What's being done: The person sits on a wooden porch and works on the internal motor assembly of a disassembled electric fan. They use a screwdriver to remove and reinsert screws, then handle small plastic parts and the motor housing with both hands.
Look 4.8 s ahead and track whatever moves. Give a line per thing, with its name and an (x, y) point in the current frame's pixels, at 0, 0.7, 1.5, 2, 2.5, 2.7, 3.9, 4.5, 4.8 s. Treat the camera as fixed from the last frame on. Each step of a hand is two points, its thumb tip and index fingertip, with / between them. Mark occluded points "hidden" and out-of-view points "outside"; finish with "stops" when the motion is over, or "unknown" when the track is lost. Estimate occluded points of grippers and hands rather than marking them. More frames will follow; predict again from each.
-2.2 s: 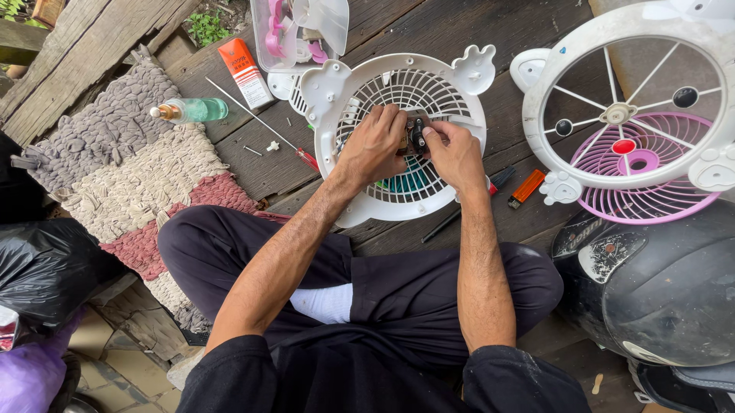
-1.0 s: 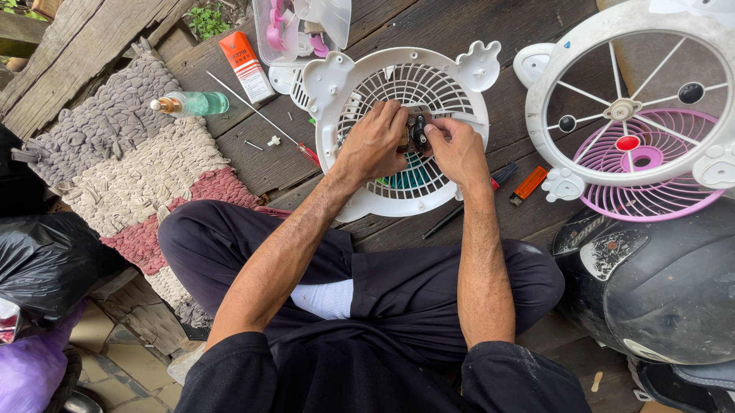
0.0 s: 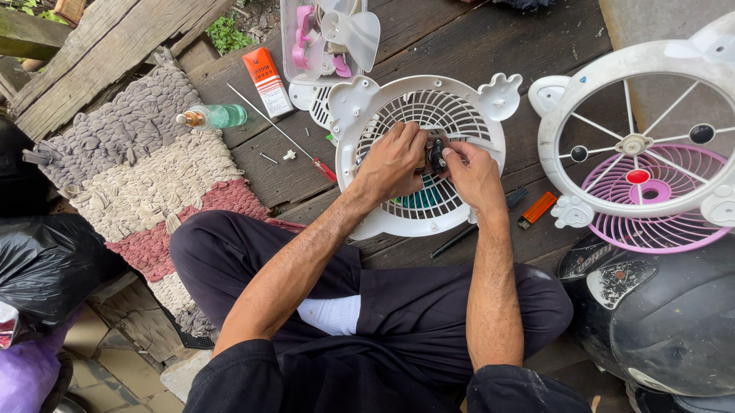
small metal fan motor: (433, 155) (432, 155) (423, 151) (425, 160) (425, 161) (426, 160) (464, 153) (439, 166) (430, 157)
left hand: (409, 174)/(419, 135) (410, 175)/(420, 138) (426, 174)/(415, 137) (406, 141)/(432, 159) (410, 141)/(432, 162) (411, 140)/(433, 162) (434, 175)/(421, 121) (418, 190)/(436, 144) (414, 179)/(423, 135)
right hand: (446, 152)/(446, 148) (446, 153)/(445, 150) (463, 147)/(450, 144) (457, 171)/(455, 146) (457, 171)/(456, 147) (458, 169)/(456, 146) (482, 135)/(465, 133) (461, 138)/(434, 145) (447, 150)/(443, 136)

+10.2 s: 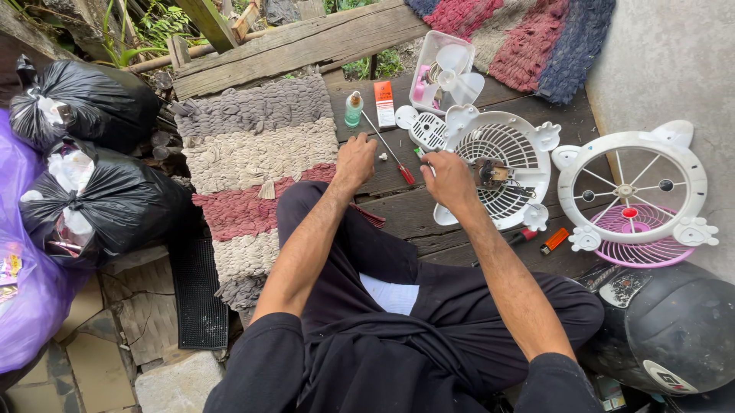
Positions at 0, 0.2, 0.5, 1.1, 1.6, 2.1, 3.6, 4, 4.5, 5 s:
small metal fan motor: (491, 173) (491, 173) (491, 173) (491, 173) (491, 173) (491, 173) (521, 149) (519, 148) (524, 148) (505, 153)
long red-handled screwdriver: (392, 154) (398, 146) (394, 145) (399, 143) (400, 145) (391, 134) stops
left hand: (367, 157)/(370, 150) (371, 158)/(375, 148) (372, 156)/(373, 149) (405, 157)/(396, 151) (414, 164)/(409, 162) (455, 185)/(445, 180) (506, 168)/(512, 132) (504, 165)/(511, 131) (517, 164)/(525, 130) (449, 152)/(448, 145)
right hand: (423, 169)/(425, 161) (411, 173)/(412, 168) (402, 172)/(400, 164) (403, 165)/(405, 151) (431, 170)/(426, 163) (508, 176)/(512, 170) (517, 161)/(518, 157) (518, 162)/(521, 155) (530, 157)/(533, 152) (477, 161)/(481, 161)

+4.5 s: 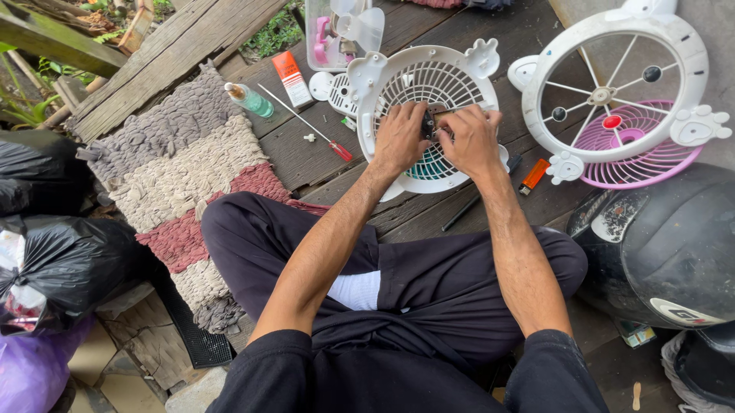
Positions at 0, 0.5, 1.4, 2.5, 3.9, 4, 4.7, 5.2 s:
small metal fan motor: (434, 124) (415, 133) (415, 133) (415, 133) (435, 129) stops
long red-handled screwdriver: (315, 128) (315, 128) (315, 126) (367, 102) (470, 120) (471, 121) (468, 120) (456, 119)
left hand: (430, 144)/(427, 105) (326, 152)/(324, 145) (286, 156)/(278, 148) (308, 159)/(300, 150) (420, 120)/(425, 115) stops
right hand: (439, 133)/(441, 128) (350, 158)/(360, 157) (322, 155)/(321, 139) (365, 128)/(381, 125) (502, 117)/(509, 122) (502, 118)/(508, 122) (498, 115)/(506, 123) (486, 113)/(497, 121)

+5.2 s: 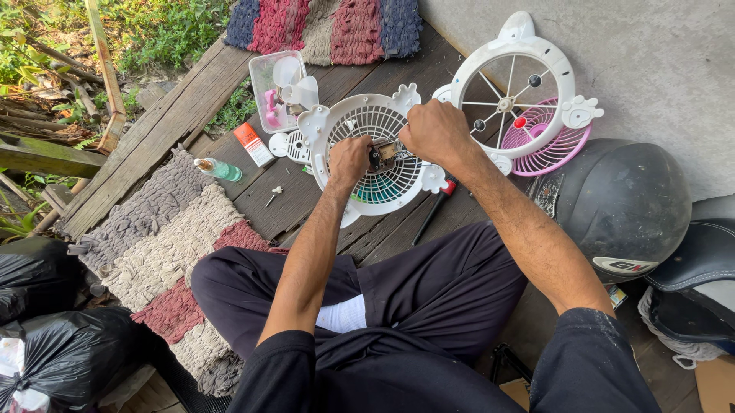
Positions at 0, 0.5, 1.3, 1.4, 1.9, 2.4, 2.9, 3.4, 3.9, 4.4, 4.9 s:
long red-handled screwdriver: (395, 141) (380, 141) hidden hidden hidden (344, 130) (348, 124) (359, 124) (365, 126) (365, 116) (372, 117)
left hand: (367, 146)/(368, 145) (368, 149)/(370, 146) (365, 155)/(367, 148) (366, 158)/(367, 149) (366, 161)/(364, 158) (365, 157)/(362, 150) (364, 159)/(362, 153) (371, 151)/(369, 128) (366, 131)/(366, 116) (374, 124)/(360, 111) (377, 126)/(375, 111)
right hand: (411, 128)/(422, 132) (392, 147)/(399, 137) (379, 144)/(382, 139) (377, 141)/(381, 137) (365, 137)/(365, 133) (357, 139)/(342, 129) (348, 129)/(341, 111) (351, 117)/(350, 102) (358, 131)/(353, 111) (358, 115)/(360, 94) (376, 113)/(366, 101)

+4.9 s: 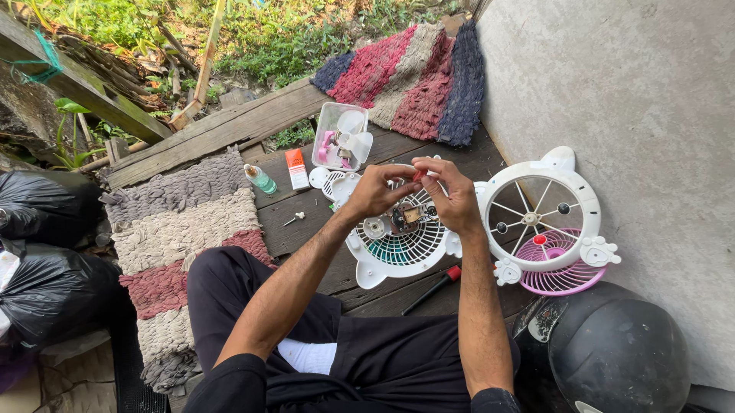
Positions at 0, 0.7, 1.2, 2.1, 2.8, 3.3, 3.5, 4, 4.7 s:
long red-handled screwdriver: (417, 180) (418, 184) (421, 181) (415, 187) (417, 184) (410, 182) (407, 181) (398, 186) (398, 178)
left hand: (418, 189)/(420, 176) (422, 191)/(427, 177) (422, 191)/(411, 182) (418, 192)/(412, 184) (417, 190)/(423, 177) (413, 190)/(409, 181) (413, 189)/(404, 180) (401, 192)/(401, 176) (403, 190)/(394, 185)
right hand: (423, 178)/(418, 166) (420, 181)/(419, 171) (412, 185)/(422, 167) (408, 187)/(416, 173) (425, 180)/(418, 173) (407, 183)/(414, 172) (407, 180)/(406, 171) (403, 181)/(392, 172) (390, 184)/(399, 174)

